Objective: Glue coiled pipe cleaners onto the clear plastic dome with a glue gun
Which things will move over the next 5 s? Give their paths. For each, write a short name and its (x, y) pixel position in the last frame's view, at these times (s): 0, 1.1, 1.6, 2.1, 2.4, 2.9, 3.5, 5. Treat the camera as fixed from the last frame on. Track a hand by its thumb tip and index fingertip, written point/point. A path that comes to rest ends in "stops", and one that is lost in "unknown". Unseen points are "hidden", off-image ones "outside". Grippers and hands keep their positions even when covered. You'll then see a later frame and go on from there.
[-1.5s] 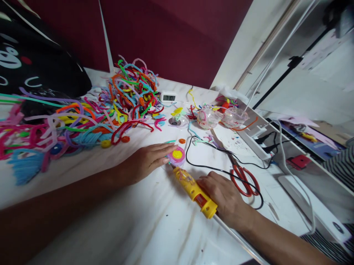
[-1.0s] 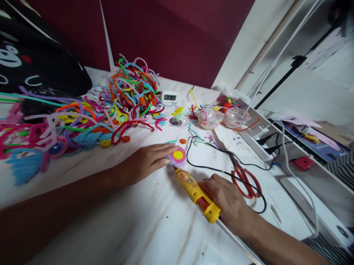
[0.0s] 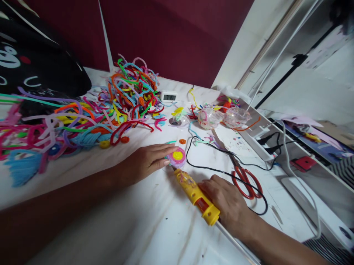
yellow hot glue gun: (197, 197) (199, 199) (205, 198) (203, 196) (200, 195) (196, 194) (196, 195) (209, 190)
right hand: (200, 199)/(198, 192) (204, 203)/(199, 194) (211, 200)/(205, 191) (209, 202)/(203, 193) (204, 200)/(200, 191) (201, 197)/(197, 191) (203, 199)/(197, 190) (209, 197)/(209, 185)

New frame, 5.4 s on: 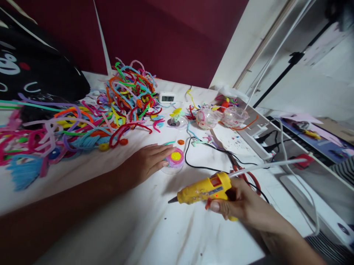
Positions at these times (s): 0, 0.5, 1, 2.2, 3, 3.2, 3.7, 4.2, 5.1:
yellow hot glue gun: (207, 190) (202, 191) (202, 196) stops
right hand: (208, 205)/(206, 201) (211, 195)/(213, 190) (177, 168)/(178, 160) (178, 166)/(178, 162) (176, 166)/(176, 161) (176, 166)/(176, 161) (174, 166)/(177, 159) (176, 166)/(178, 161) (177, 166)/(180, 161)

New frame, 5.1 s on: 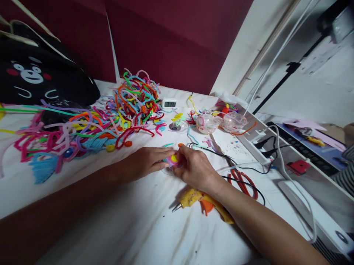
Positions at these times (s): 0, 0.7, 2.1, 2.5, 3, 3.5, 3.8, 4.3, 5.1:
yellow hot glue gun: (197, 197) (197, 197) (197, 197) (197, 197) (197, 197) (197, 197) (197, 197) (197, 197) (206, 189)
left hand: (168, 165)/(176, 154) (168, 165)/(177, 155) (167, 162)/(176, 154) (166, 161)/(175, 151) (165, 162)/(163, 144) (164, 163)/(162, 144) (163, 161)/(163, 142) (161, 158)/(164, 151) (172, 177)/(169, 152)
right hand: (177, 168)/(179, 162) (175, 168)/(178, 160) (177, 168)/(178, 160) (181, 162)/(181, 151) (179, 169)/(175, 158) (185, 168)/(180, 149) (170, 175)/(165, 154) (169, 176)/(171, 160) (214, 195)/(215, 184)

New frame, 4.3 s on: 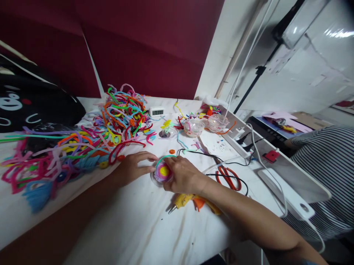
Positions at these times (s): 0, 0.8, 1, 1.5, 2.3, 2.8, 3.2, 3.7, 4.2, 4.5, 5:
yellow hot glue gun: (191, 198) (196, 190) (195, 191) (199, 189) (199, 157) (192, 160) (192, 164) stops
clear plastic dome with coiled pipe cleaners: (163, 172) (162, 172) (161, 172) (161, 171) (157, 177) (159, 178) stops
left hand: (154, 168)/(156, 161) (166, 183)/(161, 161) (165, 181)/(159, 162) (167, 179)/(160, 166) (158, 188)/(160, 165) (159, 188)/(161, 164) (160, 187)/(161, 165) stops
right hand: (163, 183)/(164, 168) (203, 194)/(204, 184) (206, 208)/(206, 195) (213, 203)/(212, 198) (197, 172)/(197, 165) (193, 171)/(194, 165) (193, 175)/(192, 165) (193, 177)/(191, 170) (193, 176)/(192, 167) stops

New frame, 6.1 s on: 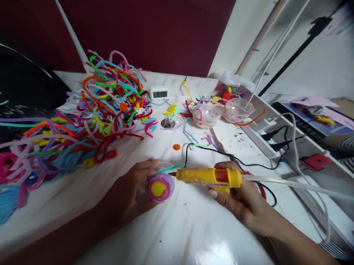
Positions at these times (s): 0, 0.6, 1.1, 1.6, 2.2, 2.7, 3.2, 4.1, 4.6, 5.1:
yellow hot glue gun: (209, 178) (206, 178) (212, 181) (213, 183) (213, 183) (212, 184) (215, 184) (216, 184) (217, 185) (216, 188)
clear plastic dome with coiled pipe cleaners: (159, 188) (160, 189) (159, 188) (159, 187) (162, 191) (163, 193) (162, 192) (160, 188) (163, 194) (164, 195)
left hand: (157, 195)/(157, 174) (156, 196)/(158, 175) (157, 195)/(158, 174) (158, 194)/(157, 173) (159, 196)/(160, 178) (160, 199)/(162, 179) (158, 196)/(161, 178) (158, 195)/(158, 175) (161, 198)/(163, 180) (161, 200)/(163, 182)
right hand: (212, 193)/(209, 182) (211, 194)/(208, 183) (216, 196)/(213, 187) (220, 198)/(216, 190) (217, 197)/(214, 187) (216, 198)/(211, 186) (220, 198)/(215, 189) (223, 199)/(219, 192) (221, 199)/(217, 190) (222, 202)/(218, 194)

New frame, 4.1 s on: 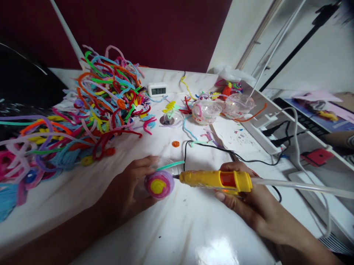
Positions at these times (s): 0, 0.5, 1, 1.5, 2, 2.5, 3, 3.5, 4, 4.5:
yellow hot glue gun: (215, 180) (215, 181) (215, 184) (233, 197) (212, 200) (194, 231) stops
clear plastic dome with coiled pipe cleaners: (158, 185) (161, 190) (162, 192) (159, 186) (160, 182) (160, 182) (159, 181) stops
left hand: (156, 192)/(156, 172) (159, 195)/(161, 177) (160, 196)/(161, 179) (161, 196)/(156, 174) (162, 194)/(156, 170) (162, 195)/(157, 171) (161, 193)/(157, 169) (160, 190)/(153, 169) (161, 193)/(153, 171) (160, 193)/(155, 172)
right hand: (222, 195)/(218, 188) (220, 195)/(216, 186) (221, 198)/(216, 190) (234, 216)/(229, 203) (221, 201)/(224, 195) (182, 171)/(172, 166) (179, 178)/(173, 179) (174, 179)/(172, 181) (172, 188)/(171, 187) (177, 186)/(169, 187)

